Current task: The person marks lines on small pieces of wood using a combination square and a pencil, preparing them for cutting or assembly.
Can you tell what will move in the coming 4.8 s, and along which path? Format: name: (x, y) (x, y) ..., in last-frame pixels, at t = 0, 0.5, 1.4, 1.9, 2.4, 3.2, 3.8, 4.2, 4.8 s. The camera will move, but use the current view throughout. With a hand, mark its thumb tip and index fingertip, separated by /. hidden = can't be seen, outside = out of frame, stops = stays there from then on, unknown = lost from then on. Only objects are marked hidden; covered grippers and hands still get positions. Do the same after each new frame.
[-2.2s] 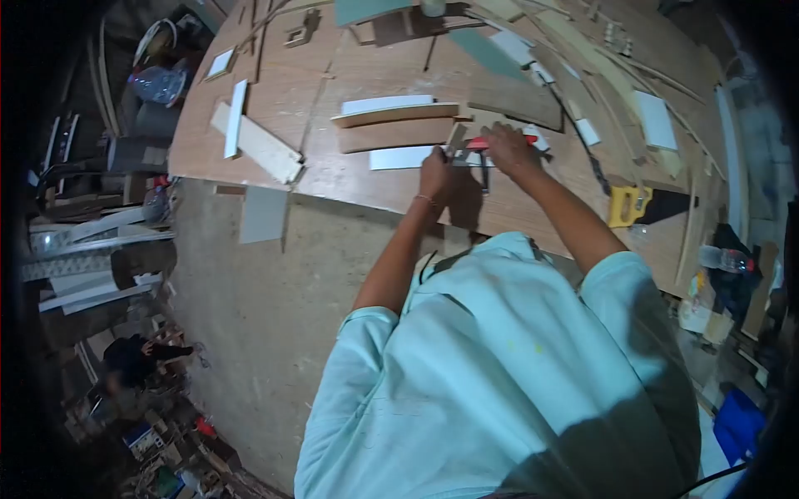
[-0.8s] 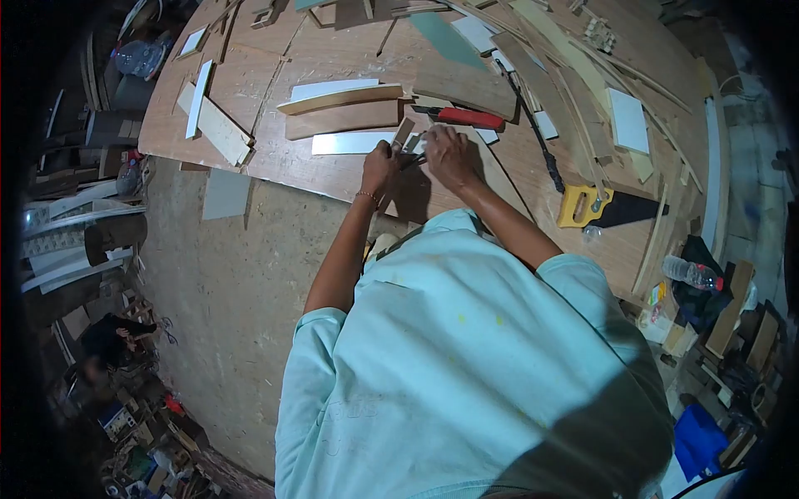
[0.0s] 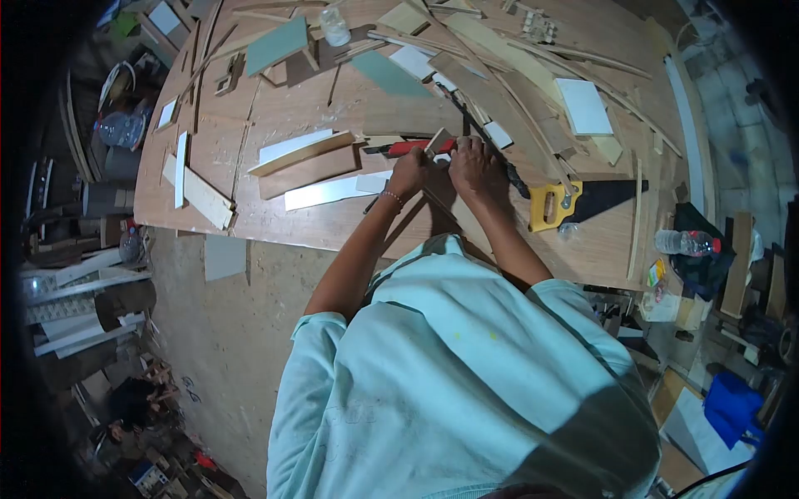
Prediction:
thin wooden strip: (406, 178) (423, 171) (340, 229) (266, 273) (205, 287) (193, 248) (200, 231) (199, 221) (200, 219)
dark hacksaw blade: (481, 131) (474, 125) (349, 149) (241, 219) (177, 230) (172, 205) (196, 166) (200, 179) (200, 176)
left hand: (426, 165)/(420, 159) (447, 155)/(440, 152) (348, 191)/(344, 198) (255, 239)/(258, 241) (201, 266)/(208, 268) (192, 221)/(197, 230) (203, 205)/(203, 206) (204, 195)/(204, 194) (207, 193)/(205, 191)
right hand: (457, 151)/(462, 144) (494, 155)/(499, 147) (381, 187)/(378, 175) (277, 235)/(271, 227) (198, 249)/(204, 242) (193, 219)/(200, 210) (209, 185)/(217, 180) (221, 193)/(224, 190) (219, 192)/(219, 182)

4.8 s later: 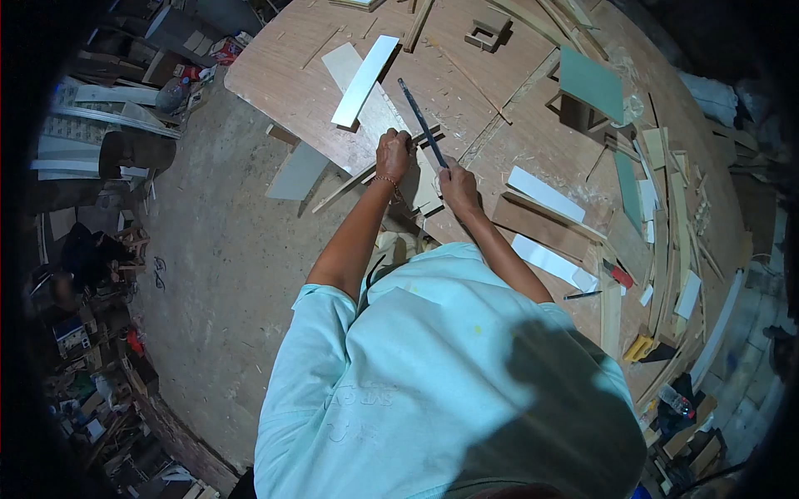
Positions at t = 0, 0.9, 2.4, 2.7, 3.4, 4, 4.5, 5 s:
dark hacksaw blade: (424, 126) (420, 140) (420, 121) (415, 116) (407, 116) (412, 121) (424, 141) (422, 119)
right hand: (442, 169)/(444, 154) (441, 171)/(446, 158) (441, 165)/(448, 167) (438, 160)/(444, 162) (435, 154)/(440, 158) (438, 160)/(443, 165) (453, 182)/(458, 185) (444, 163)/(450, 169)

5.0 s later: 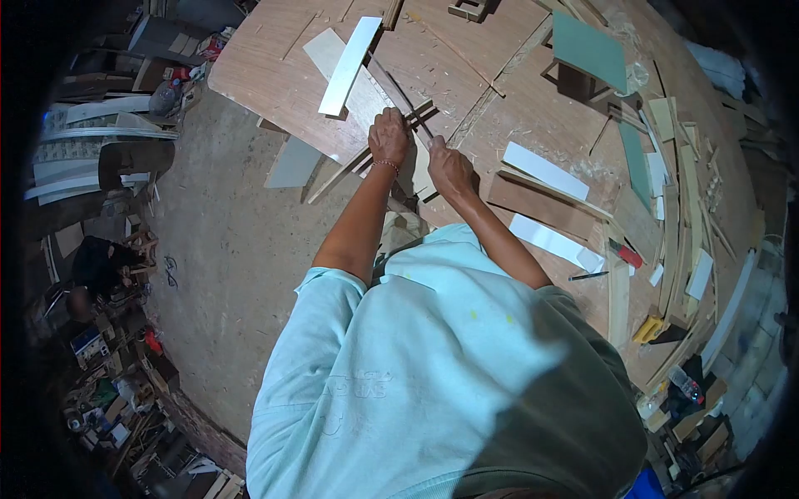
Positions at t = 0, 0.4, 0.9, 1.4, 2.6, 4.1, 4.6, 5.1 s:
thin wooden strip: (370, 150) (370, 149) (369, 147) (368, 149) (370, 145) (373, 155) (385, 156) (380, 161)
dark hacksaw blade: (404, 100) (393, 96) (395, 97) (393, 99) (394, 95) (399, 101) (415, 114) (404, 107)
left hand: (407, 123)/(398, 119) (406, 124)/(398, 121) (407, 123)/(398, 121) (408, 121)/(399, 122) (399, 102)/(396, 115) (410, 131)/(403, 128) (416, 127)/(406, 124) (417, 137)/(407, 132)
right hand: (432, 144)/(440, 149) (424, 136)/(431, 139) (425, 135)/(431, 138) (423, 135)/(428, 139) (423, 131)/(429, 136) (426, 141)/(435, 144) (435, 142)/(442, 142) (432, 146)/(439, 149)

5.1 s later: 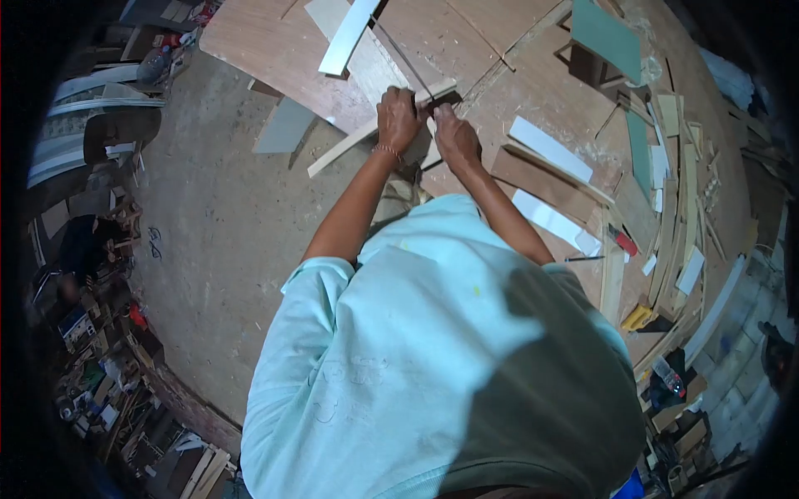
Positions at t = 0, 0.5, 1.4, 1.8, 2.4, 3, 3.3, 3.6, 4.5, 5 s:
dark hacksaw blade: (411, 71) (402, 70) (404, 63) (402, 70) (396, 61) (422, 93) (401, 54) (400, 53) (410, 76) (415, 88)
left hand: (422, 103)/(412, 96) (423, 111)/(409, 102) (417, 107)/(409, 100) (408, 102)/(407, 96) (410, 93)/(407, 89) (414, 94)/(411, 90) stops
right hand: (437, 113)/(444, 117) (434, 116)/(443, 121) (440, 112)/(445, 112) (438, 115)/(444, 118) (427, 97)/(434, 101) (456, 130)/(459, 140) (436, 96)/(441, 101) (431, 95)/(439, 98) (441, 115)/(447, 118) (452, 131)/(456, 133)

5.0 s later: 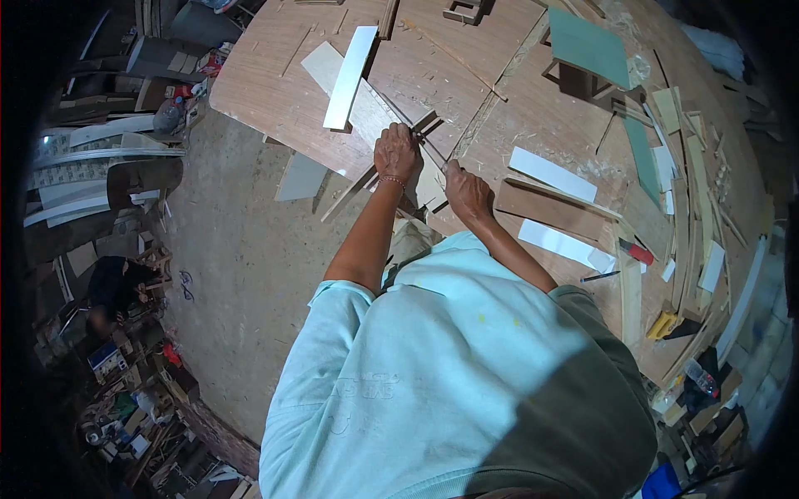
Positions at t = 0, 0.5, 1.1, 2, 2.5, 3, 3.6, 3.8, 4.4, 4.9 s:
dark hacksaw blade: (413, 136) (415, 134) (409, 130) (420, 106) (401, 98) (396, 99) (396, 101) (397, 103) (398, 103) (393, 94)
right hand: (452, 173)/(457, 173) (449, 166)/(456, 168) (445, 159)/(452, 163) (448, 148)/(452, 151) (431, 146)/(442, 147) (431, 141)/(438, 144) (429, 142)/(436, 144) (429, 143)/(437, 146) (429, 145)/(436, 148) (429, 138)/(437, 140)

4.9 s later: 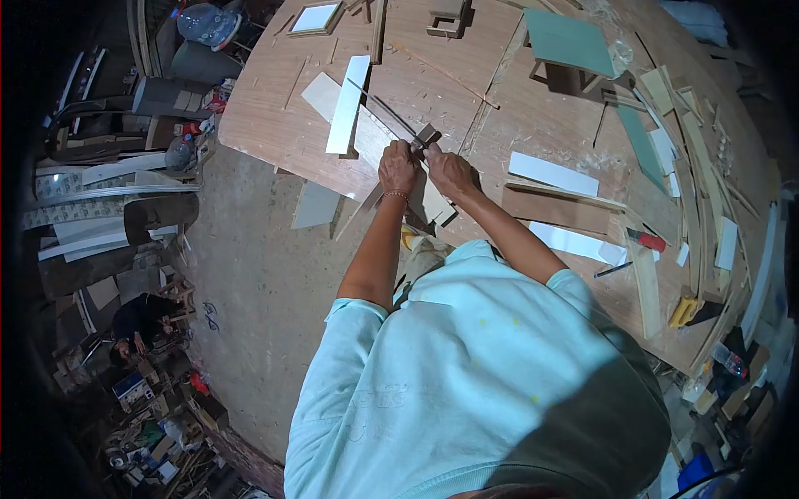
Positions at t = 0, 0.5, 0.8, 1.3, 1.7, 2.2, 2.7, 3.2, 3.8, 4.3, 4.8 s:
dark hacksaw blade: (388, 116) (382, 119) (383, 121) (395, 131) (416, 149) (400, 140) (398, 142) (393, 142) (395, 144) (402, 143) (421, 125)
right hand: (428, 154)/(436, 155) (425, 154)/(434, 155) (426, 155)/(433, 155) (434, 160)/(439, 162) (456, 181)/(462, 182) (444, 169)/(450, 170) (443, 172)/(448, 174) (442, 172)/(445, 173) (448, 172)/(452, 174) (443, 173)/(450, 176) (442, 156)/(450, 161)

